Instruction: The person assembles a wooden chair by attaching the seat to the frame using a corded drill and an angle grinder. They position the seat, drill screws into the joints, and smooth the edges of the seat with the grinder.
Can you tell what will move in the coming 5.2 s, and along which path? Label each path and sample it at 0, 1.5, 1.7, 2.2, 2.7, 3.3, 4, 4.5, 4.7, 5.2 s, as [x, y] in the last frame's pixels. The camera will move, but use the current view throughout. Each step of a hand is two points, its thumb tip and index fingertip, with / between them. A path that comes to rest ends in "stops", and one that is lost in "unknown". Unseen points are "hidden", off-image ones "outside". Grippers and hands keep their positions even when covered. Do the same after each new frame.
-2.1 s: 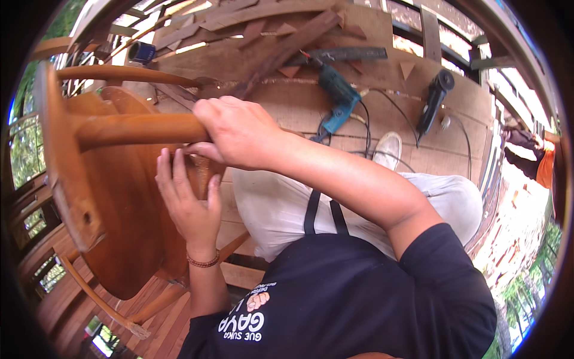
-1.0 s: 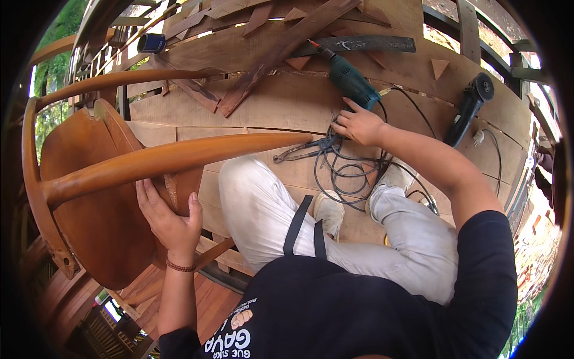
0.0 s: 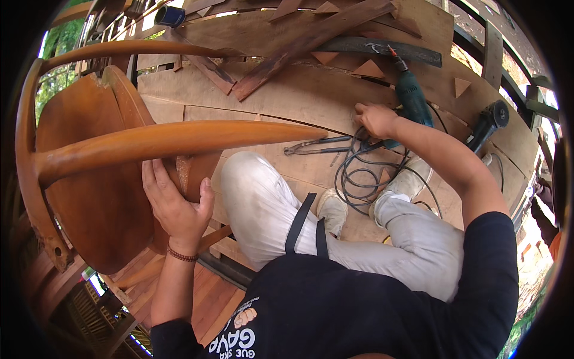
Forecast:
teal corded drill: [413, 101] [413, 101] [413, 101] [408, 100] [403, 108] [387, 122] [362, 141] [362, 130] [362, 136] [364, 136]
orange-collared screwdriver bit: [392, 52] [392, 52] [392, 52] [392, 52] [374, 60] [322, 51] [325, 61] [315, 55] [317, 63] [324, 64]
left hand: [200, 179]/[155, 155] [193, 177]/[149, 150] [191, 177]/[149, 152] [309, 193]/[310, 169] [377, 80]/[366, 84] [348, 51]/[362, 72] [358, 83]/[356, 93] [347, 73]/[347, 80] [347, 77]/[350, 81] [336, 65]/[343, 80]
right hand: [371, 135]/[364, 127] [431, 101]/[426, 93] [429, 104]/[425, 98] [404, 110]/[417, 101] [402, 129]/[419, 107] [395, 176]/[392, 151] [385, 171]/[379, 132] [386, 159]/[387, 120] [383, 165]/[386, 136] [385, 166]/[384, 132]

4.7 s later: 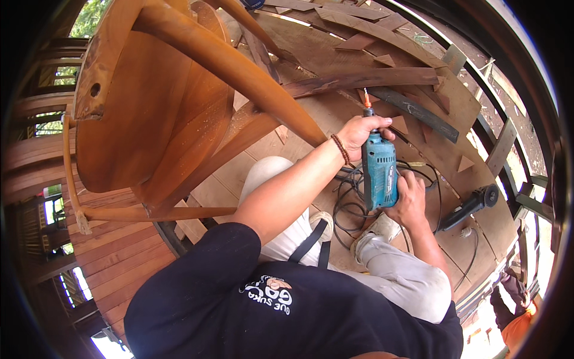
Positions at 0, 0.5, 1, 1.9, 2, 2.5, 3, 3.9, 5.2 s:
teal corded drill: [379, 171] [381, 172] [384, 179] [391, 184] [393, 187] [396, 188] [395, 190] [402, 162] [414, 171]
orange-collared screwdriver bit: [367, 100] [373, 103] [362, 115] hidden hidden hidden hidden hidden hidden
thin metal drill bit: hidden hidden hidden [453, 151] [448, 151] [439, 158] [430, 167] [395, 88] [391, 104]
left hand: [388, 120]/[387, 124] [383, 108]/[383, 122] [355, 102]/[372, 113] [408, 184]/[408, 174] [408, 189]/[409, 179] [408, 191]/[410, 182] [407, 193]/[411, 185] [403, 115]/[408, 121] [385, 82]/[396, 100]
right hand: [384, 203]/[396, 179] [384, 205]/[395, 176] [382, 220]/[387, 196] [450, 162]/[448, 150] [446, 160]/[442, 152] [437, 170]/[435, 163] [443, 177]/[442, 165] [386, 190]/[414, 164] [403, 207]/[425, 176]

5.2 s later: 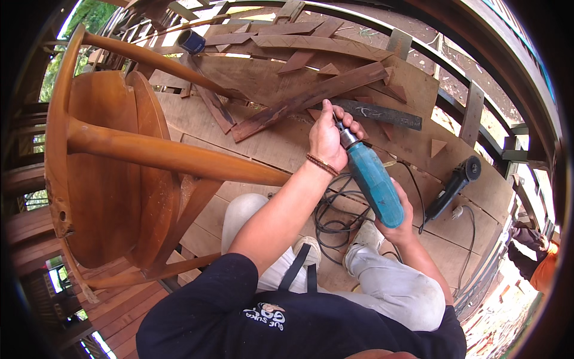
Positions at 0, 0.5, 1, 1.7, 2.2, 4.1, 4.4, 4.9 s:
teal corded drill: [373, 181] [369, 186] [366, 189] [363, 188] [361, 190] [383, 169] [428, 41] [357, 49]
thin metal drill bit: [335, 119] [333, 118] hidden hidden hidden [327, 58] outside outside
left hand: [323, 100]/[338, 115] [318, 97]/[337, 114] [319, 97]/[339, 117] [314, 95]/[335, 117] [311, 93]/[331, 116] [370, 132]/[377, 104] [173, 303]/[57, 172] [74, 159]/[71, 179]
right hand: [377, 215]/[392, 179] [373, 214]/[387, 180] [368, 209]/[387, 182] [367, 204]/[386, 184] [373, 202]/[386, 186] [395, 184]/[423, 158] [454, 137]/[446, 65] [394, 83]/[354, 63]

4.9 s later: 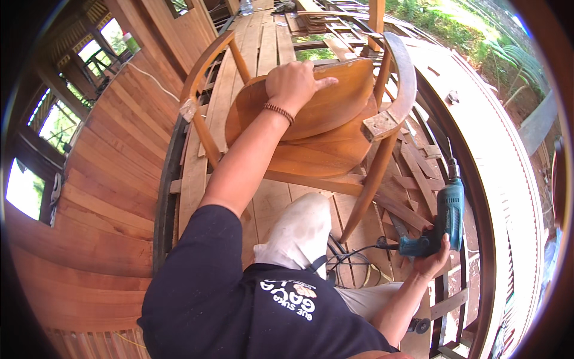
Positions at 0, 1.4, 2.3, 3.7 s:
teal corded drill: [449, 215] [451, 229] [445, 217] [449, 187]
oval wooden backrest panel: [309, 101] [297, 87] [278, 105] [299, 90]
thin metal drill bit: [450, 148] [462, 153] [447, 147] hidden
left hand: [335, 83]/[305, 74] [227, 58]/[204, 47] [256, 65]/[203, 55] [263, 67]/[234, 31]
right hand: [448, 235]/[443, 218] [446, 254]/[447, 233] [445, 237]/[439, 219] [449, 235]/[446, 192]

